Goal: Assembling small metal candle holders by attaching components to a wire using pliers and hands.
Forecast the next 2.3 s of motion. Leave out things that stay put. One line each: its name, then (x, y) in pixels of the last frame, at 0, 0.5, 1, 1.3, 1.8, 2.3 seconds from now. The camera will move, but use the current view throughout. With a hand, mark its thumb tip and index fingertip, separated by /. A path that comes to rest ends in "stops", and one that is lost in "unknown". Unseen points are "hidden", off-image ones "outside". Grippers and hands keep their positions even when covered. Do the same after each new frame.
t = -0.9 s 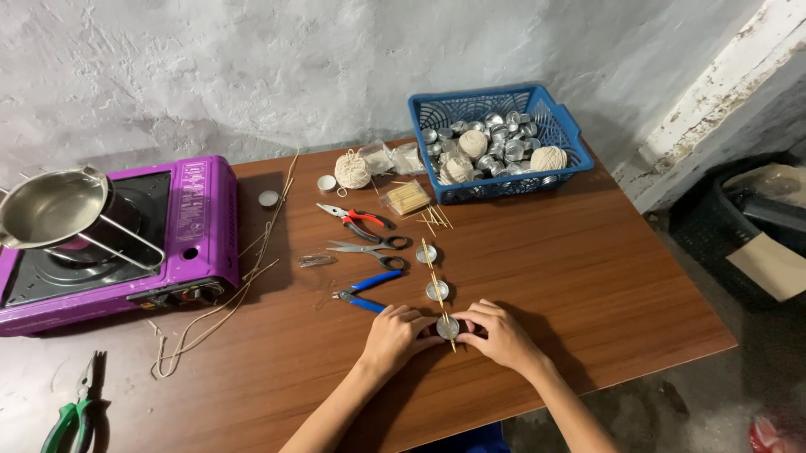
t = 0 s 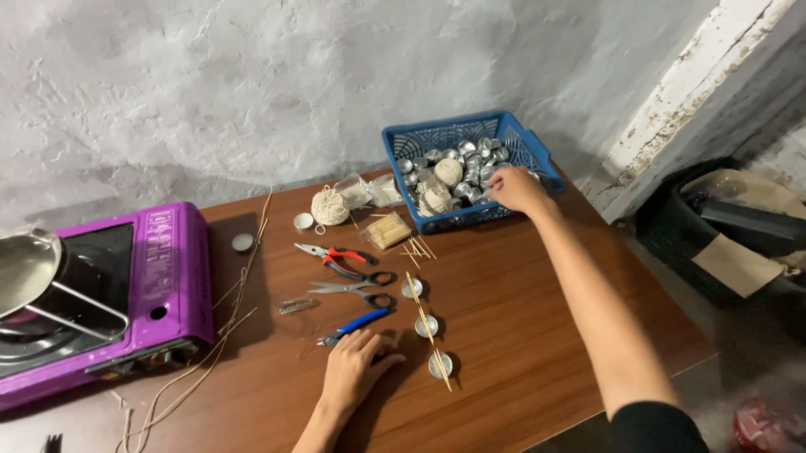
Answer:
small silver tealight cup: hidden (481, 188) (485, 183) (482, 180) (476, 175) (389, 310)
left hand: (403, 356)/(388, 351) (401, 354)/(387, 346) (400, 354)/(387, 348) (399, 352)/(385, 348) (398, 348)/(387, 343) (289, 336)/(281, 319)
right hand: (485, 194)/(487, 187) (483, 196)/(481, 191) (496, 188)/(474, 200) (472, 179)/(473, 182) (470, 181)/(468, 173) (385, 338)/(377, 290)

